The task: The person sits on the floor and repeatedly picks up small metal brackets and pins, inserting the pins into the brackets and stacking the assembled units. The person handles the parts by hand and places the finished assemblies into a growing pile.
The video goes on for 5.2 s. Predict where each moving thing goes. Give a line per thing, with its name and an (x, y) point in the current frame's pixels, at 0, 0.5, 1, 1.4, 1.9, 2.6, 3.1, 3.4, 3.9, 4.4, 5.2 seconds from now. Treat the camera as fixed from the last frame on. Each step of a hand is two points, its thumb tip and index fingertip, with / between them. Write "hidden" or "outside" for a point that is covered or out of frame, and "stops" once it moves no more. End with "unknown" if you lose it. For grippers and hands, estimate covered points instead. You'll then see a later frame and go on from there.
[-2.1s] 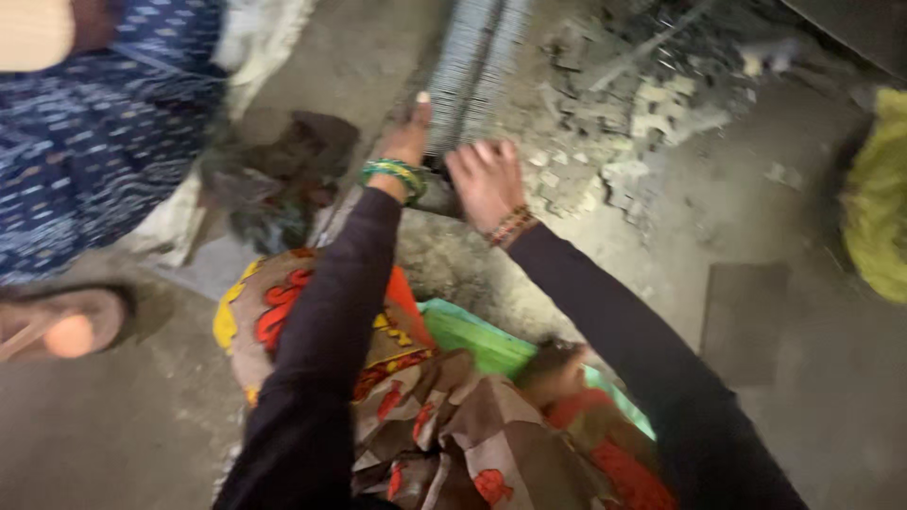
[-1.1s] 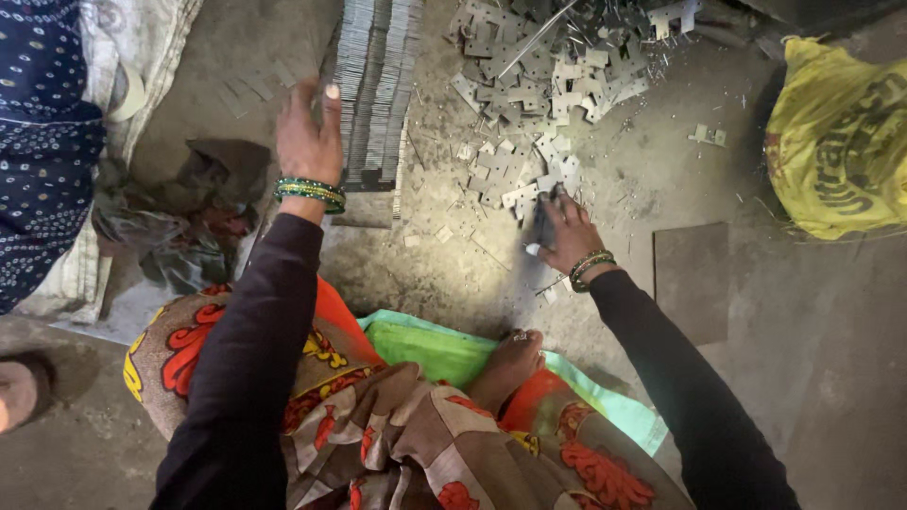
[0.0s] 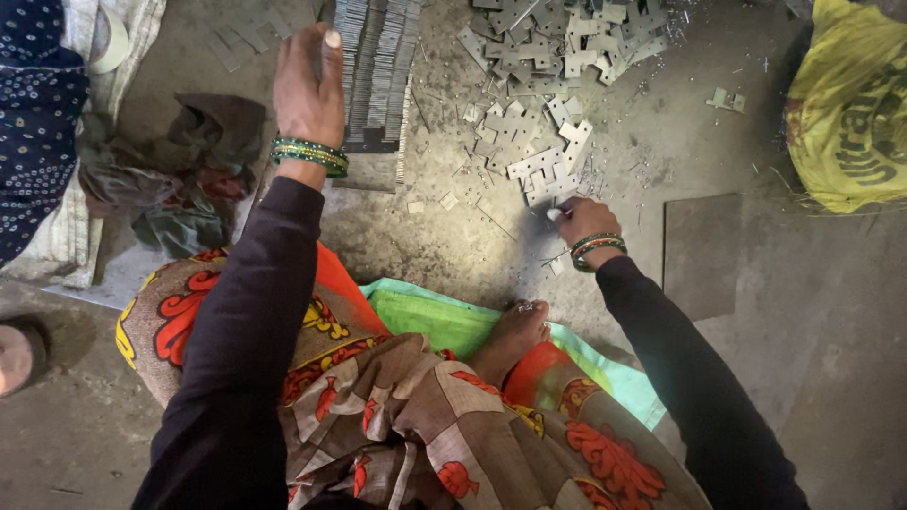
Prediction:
small bunch of notched metal plates: (556, 210) (554, 196) (552, 201) (549, 198) (538, 183) (366, 141) hidden hidden hidden hidden hidden
small bunch of notched metal plates: hidden hidden hidden hidden hidden hidden (509, 182) (534, 198) (378, 151) hidden hidden
left hand: (332, 38)/(320, 27) (333, 36)/(323, 27) (337, 37)/(328, 30) (342, 42)/(330, 31) (319, 27)/(309, 25) (313, 52)/(315, 89) (305, 43)/(311, 66) (297, 34)/(304, 49) (308, 36)/(308, 46) (314, 58)/(321, 89) (328, 48)/(300, 35)
right hand: (561, 217)/(564, 210) (570, 211)/(576, 180) (551, 216)/(573, 206) (559, 222)/(555, 176) (540, 196)/(551, 177) (366, 155)/(386, 113) (505, 195)/(521, 165) (534, 214)/(545, 189) (394, 172)/(386, 144) (382, 157)/(425, 83) (540, 170)/(531, 156)

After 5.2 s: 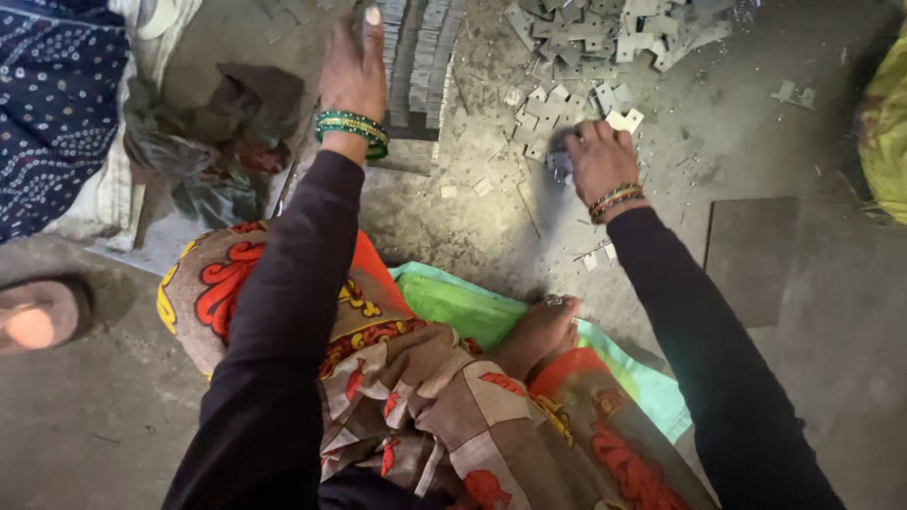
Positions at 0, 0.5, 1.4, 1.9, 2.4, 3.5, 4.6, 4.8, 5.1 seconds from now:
long row of stacked metal plates: (418, 51) (418, 51) (418, 51) (418, 51) (418, 51) (418, 51) (421, 20) (420, 8) (421, 19)
small bunch of notched metal plates: (563, 156) (564, 156) (411, 122) hidden hidden hidden hidden hidden hidden
small bunch of notched metal plates: hidden hidden (552, 121) (552, 121) (556, 137) (550, 157) (404, 122) hidden hidden
left hand: (373, 20)/(345, 6) outside (362, 28)/(356, 60) (367, 31)/(349, 28) (382, 27)/(358, 8) outside/(359, 18) (361, 11)/(374, 23) (361, 5)/(376, 18) (369, 8)/(381, 27)
right hand: (580, 159)/(572, 144) (575, 174)/(564, 141) (418, 142)/(448, 60) (464, 130)/(477, 74) (565, 165)/(563, 123) (547, 178)/(565, 157) (406, 137)/(455, 63) (411, 134)/(457, 63) (405, 130)/(450, 57)

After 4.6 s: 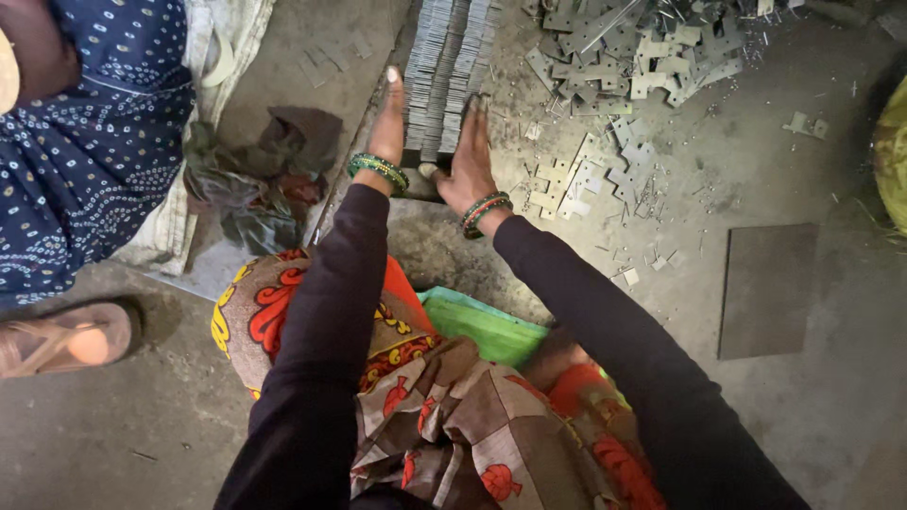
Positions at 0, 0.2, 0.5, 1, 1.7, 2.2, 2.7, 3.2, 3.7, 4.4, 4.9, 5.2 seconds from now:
long row of stacked metal plates: (451, 68) (451, 59) (451, 67) (453, 89) (453, 89) (453, 89) (453, 89) (453, 89) (453, 89) (453, 89) (447, 61) (449, 75)
small bunch of notched metal plates: (578, 181) (578, 181) (578, 181) (584, 188) (583, 174) (593, 227) (558, 203) (634, 177) (641, 170) (442, 168) (432, 155) hidden
left hand: (395, 60)/(404, 69) (396, 56)/(406, 64) (402, 58)/(410, 71) (430, 65)/(396, 32) (422, 66)/(401, 44) (422, 65)/(395, 43) (428, 61)/(402, 47) (431, 67)/(404, 43) (423, 66)/(402, 43) (376, 75)/(373, 87) (377, 72)/(389, 85) (390, 84)/(393, 104)
right hand: (431, 170)/(478, 103) (436, 167)/(480, 102) (431, 164)/(474, 98) (586, 218)/(581, 180) (586, 190)/(581, 167) (607, 241)/(609, 212) (564, 222)/(572, 179) (631, 175)/(649, 167) (633, 194)/(666, 151) (451, 178)/(463, 144) (443, 163)/(474, 96) (432, 170)/(470, 109)

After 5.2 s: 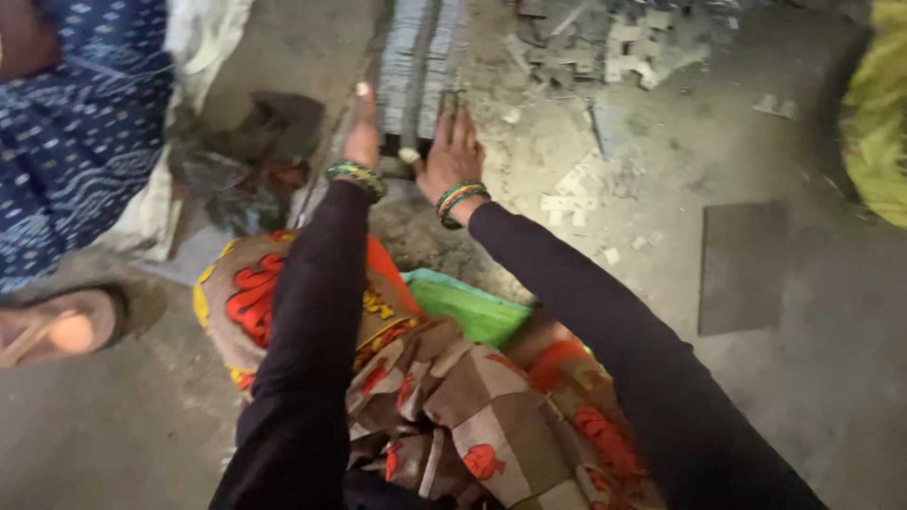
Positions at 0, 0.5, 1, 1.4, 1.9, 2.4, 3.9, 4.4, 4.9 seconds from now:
small bunch of notched metal plates: hidden (565, 206) (574, 208) (588, 194) (615, 149) (479, 178) (408, 150) hidden hidden
left hand: (368, 74)/(374, 97) (427, 87)/(400, 61) (375, 56)/(355, 43) (378, 56)/(354, 45) (356, 46)/(344, 41) (364, 37)/(363, 35) (351, 56)/(373, 75) (361, 51)/(348, 36) (446, 147)/(438, 118)
right hand: (413, 159)/(448, 98) (584, 220)/(576, 192) (589, 219)/(579, 196) (594, 204)/(594, 185) (602, 149)/(629, 130) (482, 165)/(480, 161) (413, 171)/(446, 113) (604, 197)/(587, 177) (583, 235)/(580, 212)

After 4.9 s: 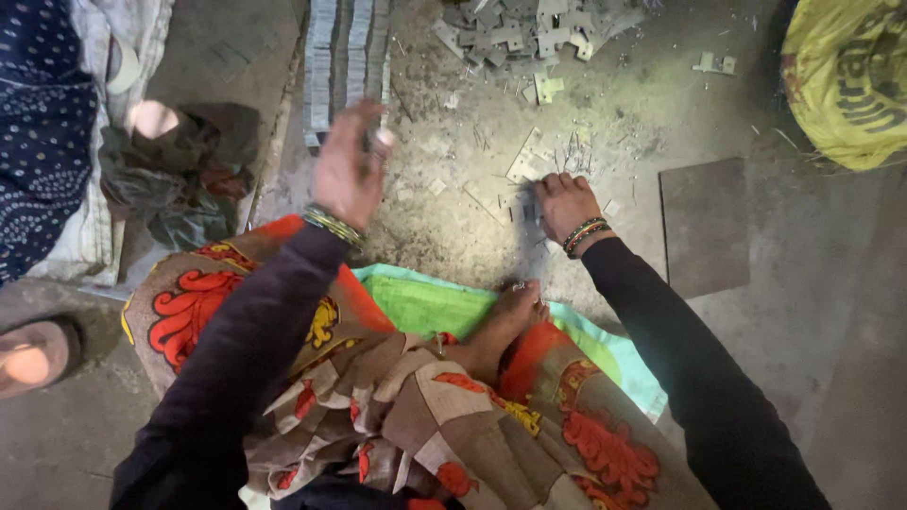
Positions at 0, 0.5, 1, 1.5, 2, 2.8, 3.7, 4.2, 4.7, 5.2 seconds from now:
small bunch of notched metal plates: (536, 201) (543, 151) (538, 150) (484, 174) (466, 192) (426, 224) (604, 178) (478, 152) (329, 146) (350, 148)
left hand: (382, 139)/(372, 110) (420, 133)/(417, 116) (429, 128)/(428, 119) (428, 123)/(426, 118) (424, 114)/(424, 102) (377, 80)/(379, 75) (364, 66)/(363, 57) (292, 82)/(300, 96) (284, 80)/(313, 110) (294, 85)/(314, 93)
right hand: (546, 216)/(541, 193) (567, 153)/(548, 146) (549, 167)/(553, 154) (504, 186)/(493, 172) (495, 206)/(474, 184) (446, 240)/(439, 223) (599, 194)/(609, 181) (495, 168)/(512, 150) (369, 142)/(351, 125) (356, 161)/(395, 96)

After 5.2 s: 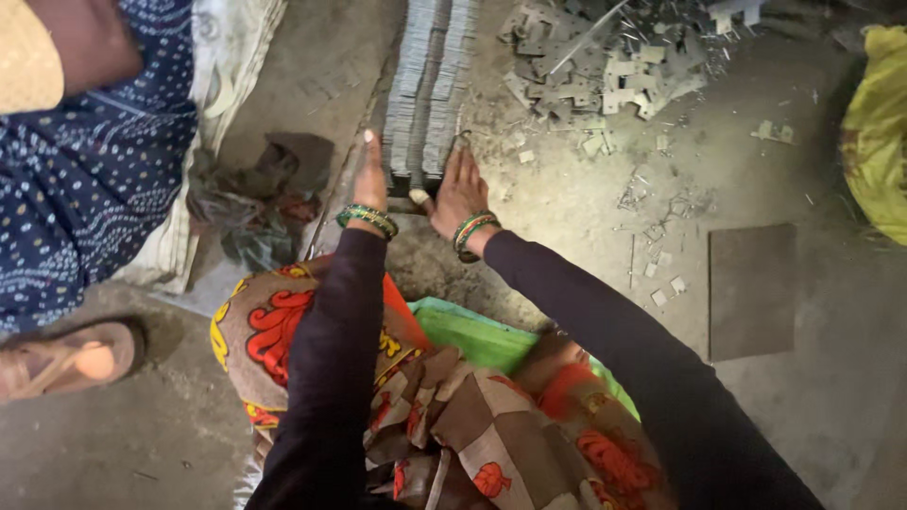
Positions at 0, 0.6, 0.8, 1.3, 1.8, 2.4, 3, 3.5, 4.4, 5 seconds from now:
small bunch of notched metal plates: hidden (540, 97) (537, 71) (542, 179) (551, 191) (568, 205) (564, 221) (567, 213) (562, 226) (565, 209)
left hand: (368, 121)/(379, 125) (519, 200)/(520, 169) (518, 198)/(524, 176) (509, 190)/(516, 171) (504, 174)/(506, 164) (507, 174)/(509, 164) (462, 131)/(469, 115) (455, 124)/(461, 110) (453, 120)/(462, 105) (407, 87)/(410, 74)
right hand: (413, 193)/(458, 136) (531, 127)/(547, 61) (525, 97)/(540, 33) (526, 217)/(533, 161) (564, 216)/(552, 183) (581, 232)/(576, 201) (574, 241)/(571, 205) (568, 244)/(573, 199) (563, 252)/(573, 214) (574, 214)/(577, 189)

